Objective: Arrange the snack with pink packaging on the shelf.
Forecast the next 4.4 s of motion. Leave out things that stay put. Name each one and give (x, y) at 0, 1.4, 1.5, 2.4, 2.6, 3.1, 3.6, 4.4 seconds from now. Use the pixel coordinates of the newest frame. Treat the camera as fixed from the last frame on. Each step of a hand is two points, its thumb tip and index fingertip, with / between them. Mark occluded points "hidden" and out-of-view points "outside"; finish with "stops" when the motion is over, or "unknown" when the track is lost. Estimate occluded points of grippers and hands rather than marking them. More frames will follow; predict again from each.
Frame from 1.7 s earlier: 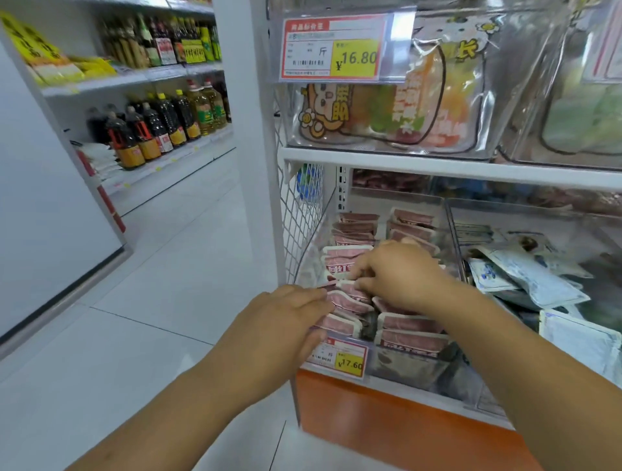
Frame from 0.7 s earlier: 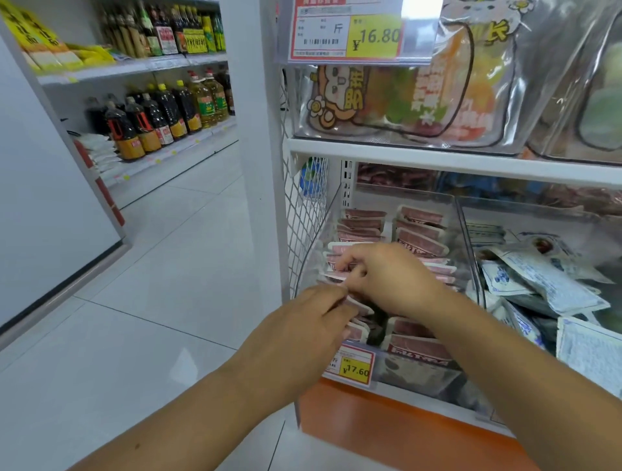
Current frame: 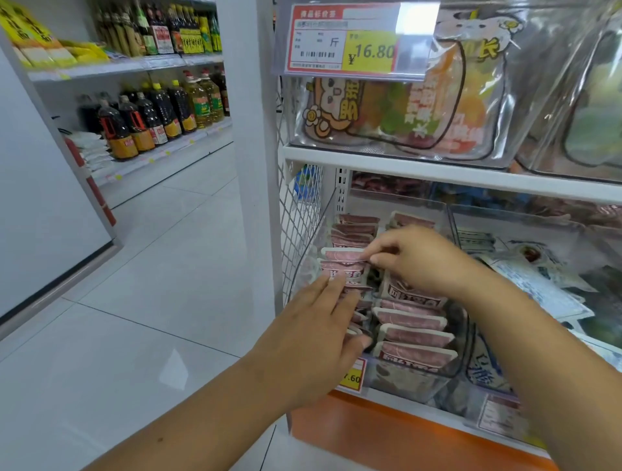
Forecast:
pink snack packet: (344, 256) (384, 214) (369, 224) (359, 246) (344, 243) (362, 253) (341, 259) (343, 253)
row of pink snack packets: (360, 311) (364, 299) (365, 301) (363, 298) (352, 336) (345, 322) (351, 303) (356, 290)
left hand: (367, 330)/(361, 279) (364, 287)/(360, 253) (365, 287)/(359, 254) (371, 277)/(363, 228) (366, 265)/(368, 228) (352, 266)/(364, 268) (357, 319)/(362, 275) (354, 312)/(354, 266)
right hand: (368, 258)/(357, 259) (411, 202)/(401, 190) (390, 217)/(379, 204) (392, 234)/(384, 237) (397, 267)/(385, 257) (411, 258)/(405, 255) (346, 255)/(347, 254) (350, 246)/(339, 230)

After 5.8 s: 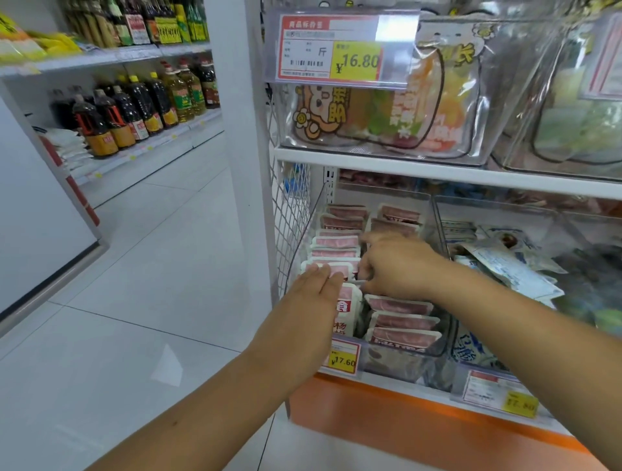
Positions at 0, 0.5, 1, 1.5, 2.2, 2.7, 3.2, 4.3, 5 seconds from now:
row of pink snack packets: (344, 296) (340, 261) (335, 250) (336, 254) (334, 301) (334, 301) (334, 301) (334, 301) (337, 252)
row of pink snack packets: (402, 319) (401, 302) (400, 307) (397, 301) (407, 293) (397, 289) (400, 296) (401, 296) (398, 302)
left hand: (327, 301)/(343, 253) (355, 292)/(364, 251) (382, 292)/(366, 253) (376, 288)/(376, 260) (386, 242)/(394, 226) (389, 246)/(391, 236) (395, 249)/(387, 247) (392, 253)/(383, 229) (378, 302)/(373, 259)
right hand: (352, 284)/(365, 285) (393, 313)/(374, 276) (392, 280)/(382, 261) (413, 271)/(425, 270) (404, 322)/(395, 262) (391, 323)/(381, 241) (400, 332)/(382, 254) (402, 301)/(390, 257) (377, 256)/(367, 247)

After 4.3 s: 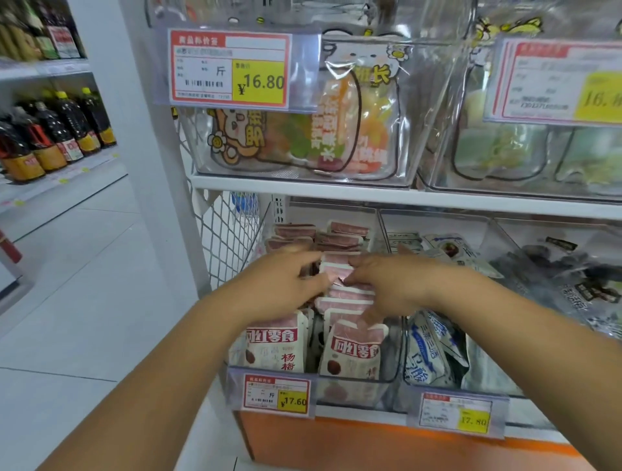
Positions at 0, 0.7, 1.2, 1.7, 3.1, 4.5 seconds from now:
row of pink snack packets: (275, 338) (283, 278) (282, 274) (281, 272) (277, 319) (286, 343)
row of pink snack packets: (350, 320) (346, 328) (350, 325) (350, 325) (340, 360) (340, 360)
left hand: (338, 275)/(330, 249) (328, 329)/(322, 282) (335, 326)/(321, 273) (338, 330)/(318, 274) (289, 364)/(288, 303) (311, 272)/(310, 237)
right hand: (353, 324)/(340, 276) (325, 279)/(315, 269) (324, 264)/(312, 243) (307, 263)/(303, 244) (294, 310)/(294, 316) (326, 240)/(321, 240)

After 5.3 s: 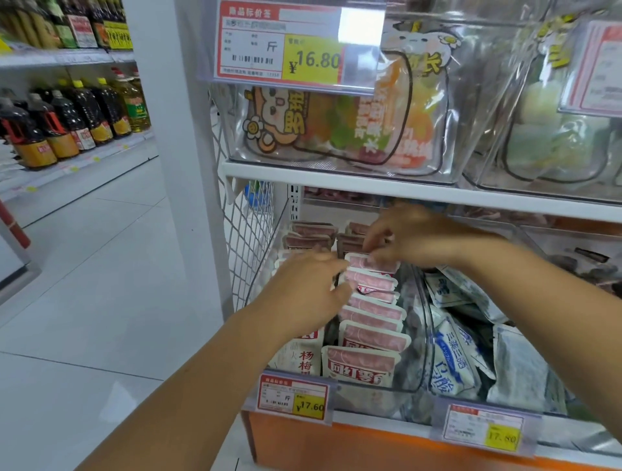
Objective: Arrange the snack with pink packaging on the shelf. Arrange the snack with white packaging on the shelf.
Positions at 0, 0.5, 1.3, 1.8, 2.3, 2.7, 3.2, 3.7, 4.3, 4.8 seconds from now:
row of pink snack packets: (301, 350) (299, 349) (310, 293) (315, 320) stops
row of pink snack packets: (369, 320) (368, 328) (366, 327) (376, 323) (366, 361) stops
white and blue snack packet: (483, 289) (483, 289) (483, 289) (463, 278) (451, 281) (528, 265) (539, 304) (514, 306) hidden hidden
white and blue snack packet: (454, 357) (454, 357) (454, 357) (454, 357) (454, 357) (462, 368) (532, 342) (512, 345) (495, 373) (549, 383)
white and blue snack packet: (520, 369) (520, 369) (520, 369) (520, 369) (520, 369) (520, 369) (520, 369) (520, 369) (520, 369) (580, 333)
left hand: (355, 277)/(351, 257) (352, 284)/(354, 256) (346, 352)/(346, 313) (383, 333)/(389, 285) (459, 312)/(475, 297) (470, 341)/(469, 342) (498, 287)/(500, 299) (491, 290)/(497, 300) (499, 380)/(482, 337) (563, 414)/(558, 310)
right hand: (365, 256)/(361, 248) (367, 296)/(362, 283) (381, 352)/(404, 345) (484, 292)/(462, 261) (485, 336)/(479, 274) (562, 284)/(574, 314) (593, 314)/(574, 305) (528, 335)/(528, 303) (550, 341)/(522, 311) (590, 309)/(586, 283)

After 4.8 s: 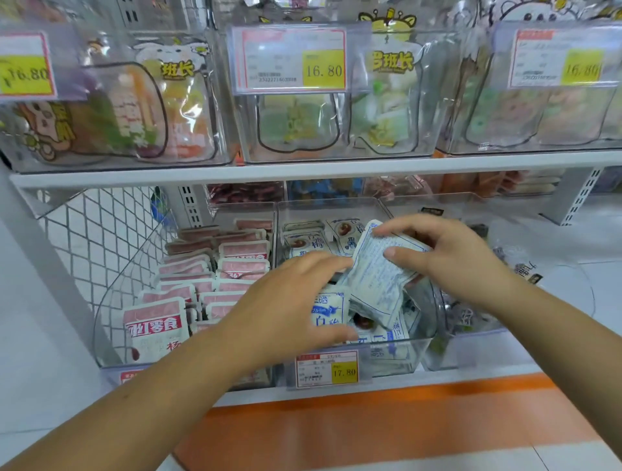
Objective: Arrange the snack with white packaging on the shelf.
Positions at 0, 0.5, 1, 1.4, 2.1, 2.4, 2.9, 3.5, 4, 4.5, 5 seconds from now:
white and blue snack packet: (328, 311) (328, 328) (328, 328) (314, 314) (316, 316) (333, 326) (323, 316) (321, 310) (320, 315) (316, 325) (274, 254)
white and blue snack packet: (381, 270) (384, 248) (388, 257) (372, 308) (383, 318) (381, 332) (378, 334) (378, 334) (375, 323) (379, 334) (379, 334)
left hand: (364, 337)/(361, 255) (357, 269)/(366, 241) (365, 271)/(363, 246) (318, 304)/(324, 270) (326, 305)/(328, 282) (351, 325)/(361, 299) (332, 311)/(331, 290) (338, 314)/(335, 293) (326, 334)/(318, 309) (325, 344)/(324, 328) (266, 253)/(268, 244)
right hand: (384, 249)/(373, 229) (395, 264)/(394, 250) (397, 266)/(389, 246) (366, 313)/(373, 306) (373, 313)/(374, 307) (378, 323)/(371, 323) (398, 296)/(394, 306) (350, 308)/(351, 309) (366, 317)/(343, 302) (313, 289)/(301, 294) (314, 310)/(338, 318)

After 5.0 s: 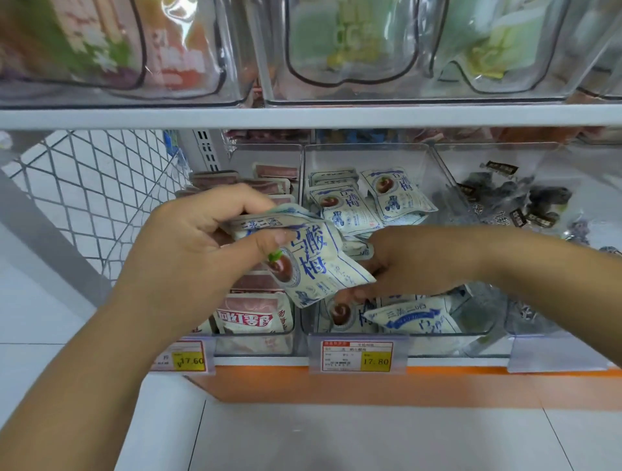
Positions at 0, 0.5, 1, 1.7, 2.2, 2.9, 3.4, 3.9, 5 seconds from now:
white and blue snack packet: (306, 256) (232, 269) (217, 282) (219, 285) (216, 255) (358, 297) (373, 311) (362, 307) (372, 319)
white and blue snack packet: (413, 319) (413, 319) (413, 319) (413, 319) (413, 319) (413, 319) (413, 319) (401, 318) (433, 325)
left hand: (292, 237)/(295, 222) (235, 245)/(234, 231) (224, 257)/(223, 250) (232, 255)/(232, 246) (225, 226)/(223, 221) (371, 266)/(363, 258) (401, 289)/(388, 216) (384, 294)/(379, 244) (340, 335)/(361, 310)
right hand: (345, 291)/(374, 306) (353, 321)/(320, 278) (340, 300)/(310, 255) (341, 326)/(310, 262) (366, 288)/(364, 251) (386, 277)/(366, 230) (371, 281)/(370, 272) (402, 308)/(404, 294) (334, 254)/(318, 268)

